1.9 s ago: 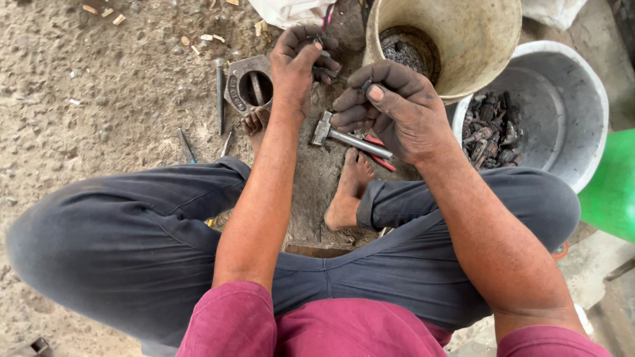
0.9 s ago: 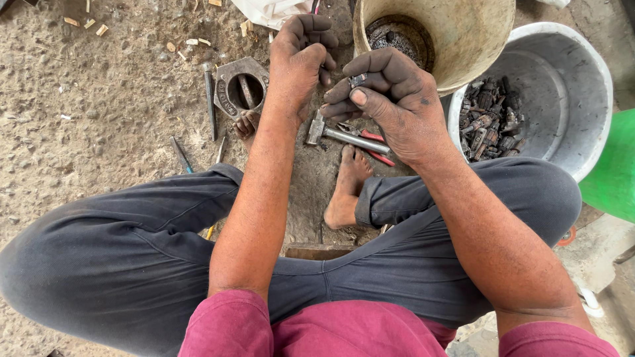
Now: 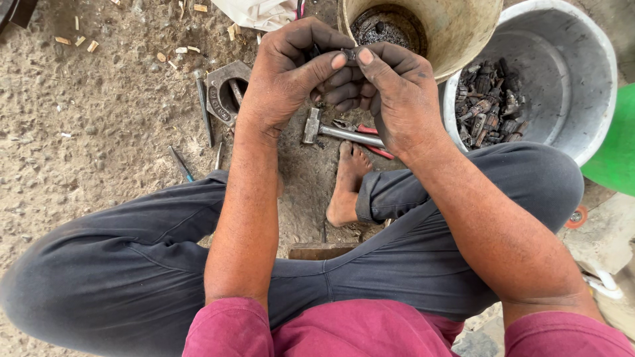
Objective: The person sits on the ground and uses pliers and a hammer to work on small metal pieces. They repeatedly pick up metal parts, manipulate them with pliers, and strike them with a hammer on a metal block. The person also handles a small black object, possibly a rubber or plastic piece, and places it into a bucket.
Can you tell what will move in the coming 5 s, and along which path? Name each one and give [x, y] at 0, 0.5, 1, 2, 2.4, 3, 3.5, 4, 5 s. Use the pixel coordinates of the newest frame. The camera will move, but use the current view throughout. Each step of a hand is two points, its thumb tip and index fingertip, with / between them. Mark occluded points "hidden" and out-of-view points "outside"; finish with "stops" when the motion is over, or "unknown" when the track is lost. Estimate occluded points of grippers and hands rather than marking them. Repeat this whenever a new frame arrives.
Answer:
left hand: [343, 57]/[346, 47] [342, 60]/[348, 56] [334, 52]/[338, 47] [332, 42]/[336, 52] [342, 51]/[344, 43] [332, 34]/[342, 46] [348, 51]/[348, 44] [350, 54]/[356, 42] [315, 39]/[333, 32]
right hand: [367, 53]/[349, 60] [367, 55]/[350, 69] [352, 63]/[351, 64] [363, 53]/[354, 60] [356, 53]/[355, 55] [361, 59]/[351, 65] [360, 53]/[357, 58] [367, 49]/[362, 58] outside

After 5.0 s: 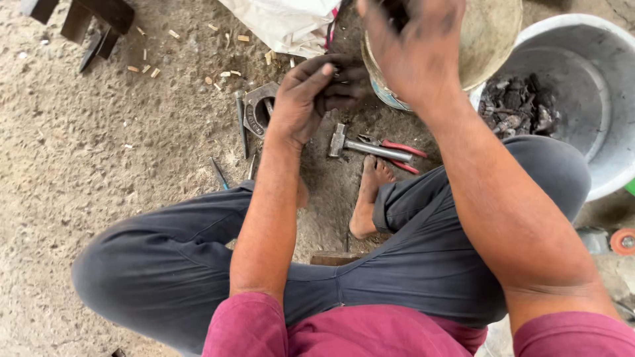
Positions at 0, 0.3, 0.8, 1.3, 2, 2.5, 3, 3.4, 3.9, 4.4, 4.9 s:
small charred piece with wire: [336, 71] [334, 63] [345, 57] [346, 60] [343, 56] [334, 52] [337, 65] [340, 63] [344, 60] [348, 58] [305, 50]
left hand: [327, 63]/[344, 57] [320, 56]/[340, 57] [330, 63]/[346, 48] [336, 63]/[344, 51] [326, 59]/[339, 53] [321, 56]/[333, 44] [323, 59]/[336, 59] [335, 57]/[337, 53] [336, 48]/[340, 53] [340, 59]/[343, 47] [301, 53]/[298, 41]
right hand: [370, 6]/[374, 6] [370, 54]/[370, 49] [358, 62]/[358, 49] [355, 69]/[363, 58] [373, 45]/[366, 43] [367, 49]/[367, 39] [353, 51]/[351, 40] [347, 65]/[358, 45] [346, 61]/[350, 54] [361, 53]/[361, 49] [449, 1]/outside

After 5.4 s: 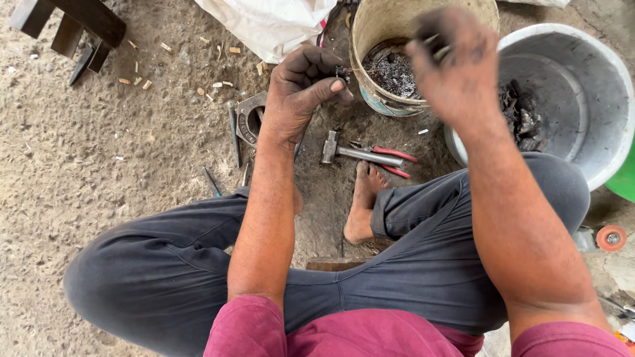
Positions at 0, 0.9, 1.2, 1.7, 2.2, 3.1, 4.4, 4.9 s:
small charred piece with wire: [341, 72] [355, 68] [355, 72] [360, 75] [319, 72] [362, 78] [359, 75] hidden
left hand: [341, 82]/[335, 62] [356, 79]/[352, 63] [347, 72]/[345, 67] [354, 72]/[347, 73] [304, 58]/[312, 61] [355, 74]/[358, 63] [350, 69]/[350, 69] [352, 67]/[349, 72]
right hand: [411, 54]/[415, 31] [359, 81]/[371, 77] [362, 78]/[374, 83] [367, 80]/[381, 86] [425, 47]/[424, 56] [373, 77]/[380, 81] [368, 82]/[367, 74] [390, 67]/[390, 69]

